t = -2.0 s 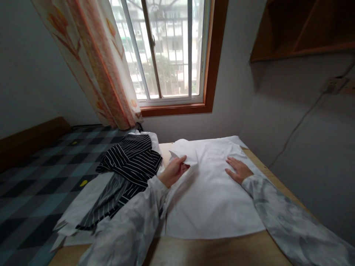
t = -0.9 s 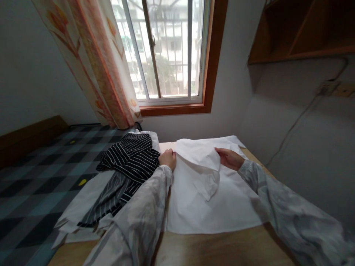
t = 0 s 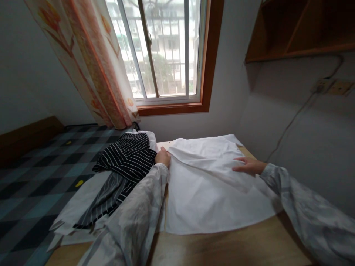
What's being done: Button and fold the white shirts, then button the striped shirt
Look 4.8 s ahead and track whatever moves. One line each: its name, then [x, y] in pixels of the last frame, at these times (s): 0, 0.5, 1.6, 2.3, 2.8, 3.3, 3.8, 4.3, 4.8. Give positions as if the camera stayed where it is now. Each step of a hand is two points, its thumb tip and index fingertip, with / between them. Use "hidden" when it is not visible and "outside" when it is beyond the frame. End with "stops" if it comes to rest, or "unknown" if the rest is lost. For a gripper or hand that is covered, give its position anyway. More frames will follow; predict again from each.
white shirt: [210, 181] [210, 181] [203, 180] [202, 180] [206, 181] [208, 182] [211, 179] [211, 179] [209, 181]
left hand: [166, 152]/[165, 151] [171, 148]/[169, 153] [169, 153]/[169, 152] [169, 154]/[169, 153] [168, 153]/[169, 152] [168, 151]/[168, 151] [184, 160]/[184, 153] [196, 167]/[195, 169] [174, 149]/[169, 148]
right hand: [233, 169]/[230, 167] [230, 170]/[239, 170] [188, 148]/[190, 147] [186, 148]/[191, 148] [200, 158]/[206, 157] [233, 167]/[238, 167] [238, 169]/[242, 169] [244, 181]/[246, 177] [220, 169]/[219, 155]

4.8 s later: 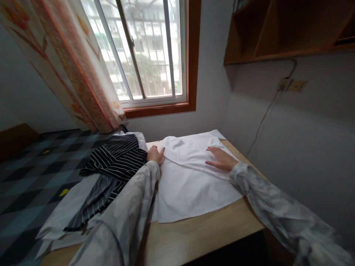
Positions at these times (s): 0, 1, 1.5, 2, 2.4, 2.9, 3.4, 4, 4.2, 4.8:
white shirt: [197, 174] [191, 178] [196, 178] [197, 176] [195, 175] [199, 175] [199, 174] stops
left hand: [163, 148]/[159, 148] [174, 157]/[172, 149] [170, 156]/[165, 149] [169, 156]/[165, 149] [169, 156]/[169, 149] [180, 169]/[182, 158] [180, 171]/[183, 160] [180, 171]/[183, 160] stops
right hand: [206, 162]/[205, 150] [174, 151]/[172, 142] [190, 147]/[190, 141] [199, 162]/[197, 152] [218, 157]/[216, 149] [217, 134]/[217, 138] [220, 135]/[220, 136] [204, 154]/[202, 153] [199, 148]/[201, 149] [201, 156]/[199, 158]

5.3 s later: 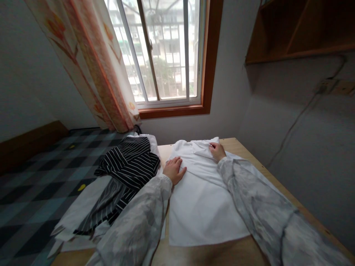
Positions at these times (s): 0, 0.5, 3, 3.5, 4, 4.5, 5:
left hand: [185, 168]/[184, 161] [186, 160]/[185, 162] [191, 165]/[185, 172] [191, 174]/[185, 176] [189, 177]/[186, 180] [189, 176]/[185, 179] [177, 162]/[170, 161]
right hand: [208, 146]/[206, 146] [208, 172]/[207, 172] [231, 150]/[234, 143] [227, 146]/[228, 139] unknown

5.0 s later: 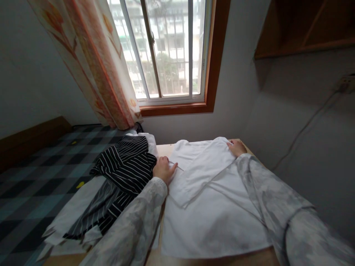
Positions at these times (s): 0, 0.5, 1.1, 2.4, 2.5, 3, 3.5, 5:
white shirt: [209, 189] [209, 190] [209, 194] [203, 192] [202, 192] [201, 189] [205, 191] [212, 198]
left hand: [176, 163]/[169, 161] [169, 159]/[168, 162] [169, 155]/[169, 158] [169, 147]/[170, 149] [171, 145]/[171, 149] [172, 143]/[171, 146] [170, 145]/[169, 147] [184, 180]/[179, 182]
right hand: [228, 143]/[228, 144] [241, 145]/[241, 145] [241, 146]/[241, 149] [232, 142]/[231, 142] [230, 142]/[230, 142] [229, 138]/[229, 139] [230, 144]/[231, 145] [238, 177]/[243, 181]

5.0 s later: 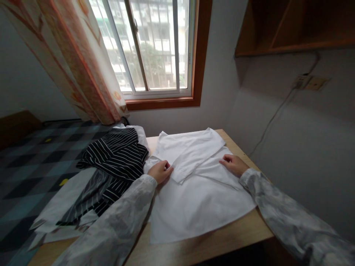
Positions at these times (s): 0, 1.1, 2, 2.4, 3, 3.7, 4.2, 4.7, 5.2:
left hand: [174, 167]/[169, 170] [178, 177]/[168, 183] [162, 163]/[157, 158] [159, 163]/[159, 158] [161, 151]/[157, 151] [159, 155]/[159, 155] [156, 152]/[156, 153] [158, 148]/[158, 151] [159, 147]/[157, 148]
right hand: [220, 161]/[224, 164] [224, 153]/[225, 148] [226, 158]/[231, 161] [229, 157]/[232, 160] [222, 156]/[225, 158] [227, 151]/[230, 153] [230, 152]/[233, 154] [231, 152]/[234, 154] [229, 146]/[231, 149]

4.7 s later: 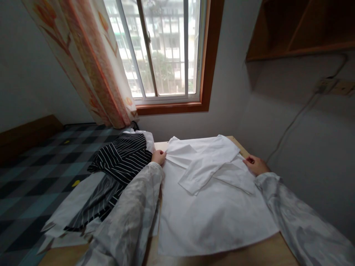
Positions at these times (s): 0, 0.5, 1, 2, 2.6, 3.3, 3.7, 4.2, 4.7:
left hand: [165, 153]/[165, 156] [167, 152]/[164, 153] [165, 152]/[164, 153] [185, 162]/[179, 166] [182, 169]/[175, 171] [180, 171]/[172, 173] [179, 168]/[174, 173] [179, 169]/[174, 174] [177, 169]/[171, 175]
right hand: [243, 160]/[247, 163] [241, 154]/[244, 157] [235, 145]/[237, 147] [235, 155]/[233, 149] [233, 149]/[233, 149] [232, 150]/[230, 144] [232, 147]/[232, 146] [232, 150]/[224, 142] [219, 146]/[218, 141]

